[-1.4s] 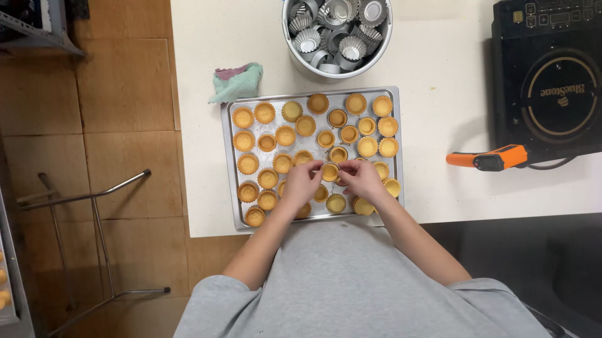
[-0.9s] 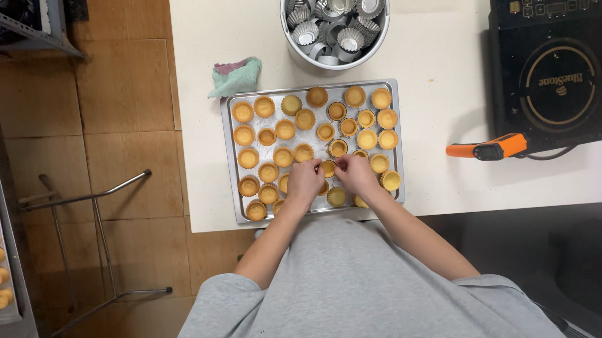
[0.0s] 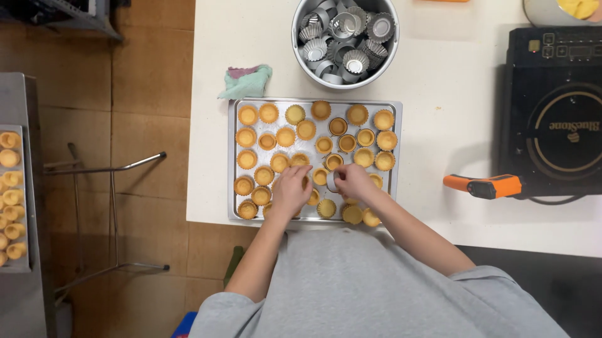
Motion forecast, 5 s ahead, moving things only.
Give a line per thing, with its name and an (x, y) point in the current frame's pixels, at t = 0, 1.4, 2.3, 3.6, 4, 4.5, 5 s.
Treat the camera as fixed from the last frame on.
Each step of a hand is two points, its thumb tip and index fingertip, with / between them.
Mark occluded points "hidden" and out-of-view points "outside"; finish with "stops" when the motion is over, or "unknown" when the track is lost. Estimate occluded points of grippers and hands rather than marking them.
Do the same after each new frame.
left hand: (310, 182)/(310, 166) (349, 188)/(346, 162) (345, 193)/(337, 168) (343, 174)/(335, 167) (342, 176)/(338, 165) (341, 176)/(339, 169) (342, 175)/(340, 162)
right hand: (336, 178)/(331, 177) (379, 175)/(376, 167) (374, 56)/(374, 48) (362, 171)/(359, 163) (361, 171)/(358, 164) (360, 172)/(357, 164) (365, 171)/(362, 163)

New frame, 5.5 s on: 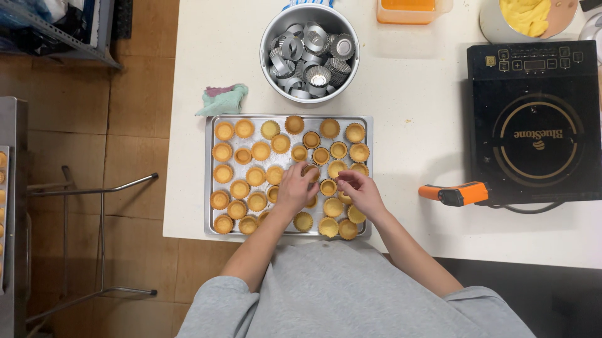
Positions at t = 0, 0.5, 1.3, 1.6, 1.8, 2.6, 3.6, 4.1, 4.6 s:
metal tart ring: (310, 173) (303, 92) hidden hidden hidden hidden hidden hidden hidden
metal tart ring: (328, 187) (328, 187) (327, 188) (325, 189) (325, 188) (334, 67) hidden hidden hidden
metal tart ring: (299, 152) (299, 152) (299, 152) (299, 152) (299, 152) (299, 152) (301, 142) (302, 138) (289, 62)
left hand: (317, 185)/(316, 170) (310, 103)/(297, 78) (301, 179)/(303, 168) (308, 185)/(308, 175) (317, 193)/(315, 182) (316, 184)/(311, 167) (309, 154)/(315, 133) (313, 145)/(304, 121) (313, 101)/(311, 84)
right hand: (340, 181)/(338, 174) (340, 181)/(339, 173) (323, 198)/(327, 179) (323, 193)/(328, 184) (328, 200)/(336, 181) (334, 87)/(349, 60) (346, 171)/(347, 159) (345, 174)/(345, 162) (344, 177)/(344, 166)

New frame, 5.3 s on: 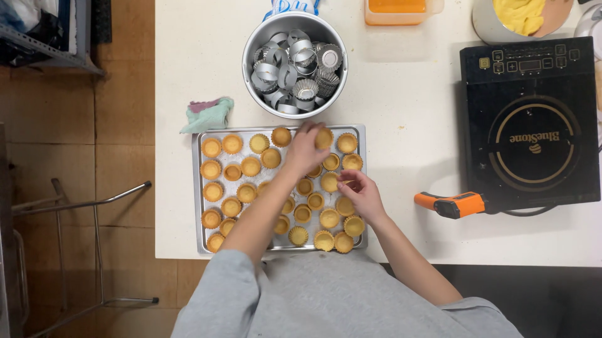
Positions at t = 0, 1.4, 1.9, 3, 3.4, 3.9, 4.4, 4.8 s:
fluted metal tart mold: (347, 143) hidden (341, 138) (297, 160) (303, 156) (312, 125) (285, 57) (285, 56)
fluted golden tart shell: (347, 143) hidden (341, 136) (334, 136) (333, 77) (346, 137) stops
left hand: (328, 152)/(324, 127) (312, 154)/(308, 137) (305, 159)/(304, 147) (302, 158)/(302, 144) (304, 153)/(305, 142) (308, 122)/(311, 108) (283, 60)/(275, 45) (284, 161)/(283, 155)
right hand: (338, 186)/(339, 174) (317, 118)/(327, 95) (339, 143)/(349, 125) (338, 123)/(327, 124) (338, 68)/(328, 61) (341, 144)/(343, 129) (336, 149)/(341, 136) (324, 168)/(329, 149)

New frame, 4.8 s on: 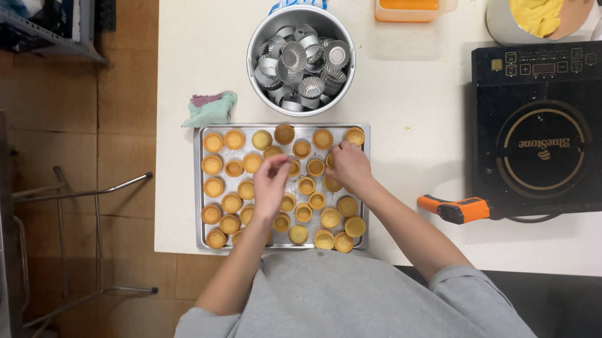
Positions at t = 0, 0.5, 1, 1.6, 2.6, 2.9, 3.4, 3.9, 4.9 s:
metal tart ring: (315, 167) (315, 167) (315, 167) (318, 169) (324, 170) (319, 167) (316, 162) (286, 89) hidden
left hand: (288, 165)/(287, 158) (283, 183)/(283, 176) (316, 177)/(318, 168) (315, 180)/(317, 160) (329, 182)/(322, 157) (315, 165)/(314, 158) (311, 163)/(308, 154) (276, 85)/(278, 81) (273, 107)/(262, 85)
right hand: (328, 171)/(334, 152) (329, 166)/(341, 150) (340, 162)/(335, 148) (347, 145)/(348, 136) (330, 171)/(328, 169) (325, 166)/(326, 171) (320, 163)/(322, 156) (360, 187)/(359, 178) (348, 193)/(366, 173)

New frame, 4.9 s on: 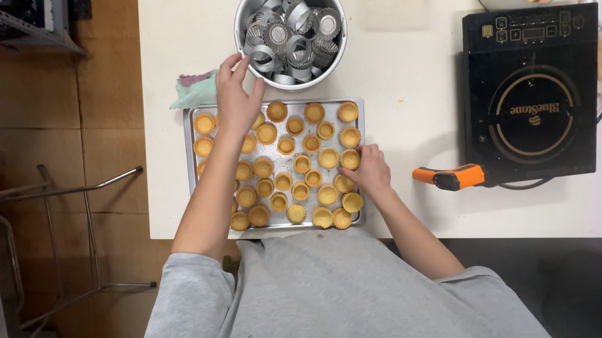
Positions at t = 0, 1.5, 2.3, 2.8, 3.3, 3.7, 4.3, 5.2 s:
fluted metal tart mold: (328, 158) (328, 158) (328, 158) (332, 159) (333, 184) (287, 154) (265, 13) (289, 42)
fluted metal tart mold: (350, 137) (350, 137) (350, 137) (350, 137) (350, 137) (350, 137) (350, 132) (344, 172)
left hand: (260, 81)/(248, 58) (254, 86)/(256, 86) (286, 107)/(281, 94) (294, 171)/(291, 160) (336, 205)/(338, 171) (280, 153)/(288, 140) (270, 9)/outside (345, 188)/(350, 154)
right hand: (341, 171)/(358, 151) (338, 169)/(345, 149) (334, 171)/(339, 142) (327, 169)/(329, 147) (341, 186)/(325, 179) (324, 168)/(321, 150) (354, 137)/(361, 121) (357, 165)/(334, 160)

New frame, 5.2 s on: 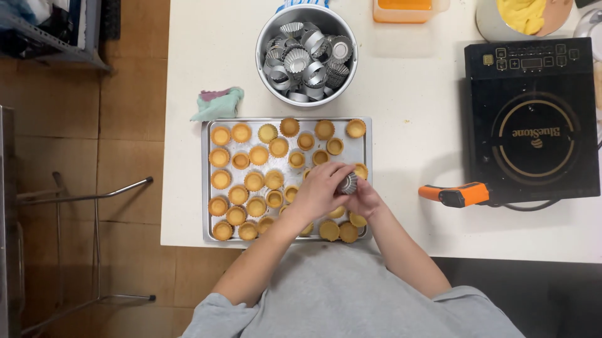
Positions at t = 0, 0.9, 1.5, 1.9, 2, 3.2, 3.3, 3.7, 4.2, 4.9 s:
fluted metal tart mold: (347, 183) (284, 69) hidden hidden hidden hidden hidden hidden hidden hidden
fluted golden tart shell: hidden (358, 153) (342, 155) stops
pale yellow fluted tart shell: (358, 218) (358, 218) (353, 212) (352, 218) (351, 215) (335, 218) stops
left hand: (348, 198)/(353, 165) (282, 63)/(279, 58) (217, 160)/(210, 148) (219, 242)/(214, 235) (224, 245)/(219, 237) (251, 241)/(248, 229) (251, 242)/(248, 230) (256, 241)/(253, 229) (280, 245)/(279, 233) (305, 250)/(298, 234)
right hand: (360, 178)/(337, 173) (350, 162)/(359, 143) (352, 205)/(362, 190) (349, 226)/(354, 204) (349, 222)/(355, 199) (298, 236)/(294, 219) (298, 235)/(294, 219) (297, 238)/(293, 221) (314, 243)/(315, 224) (316, 242)/(305, 221)

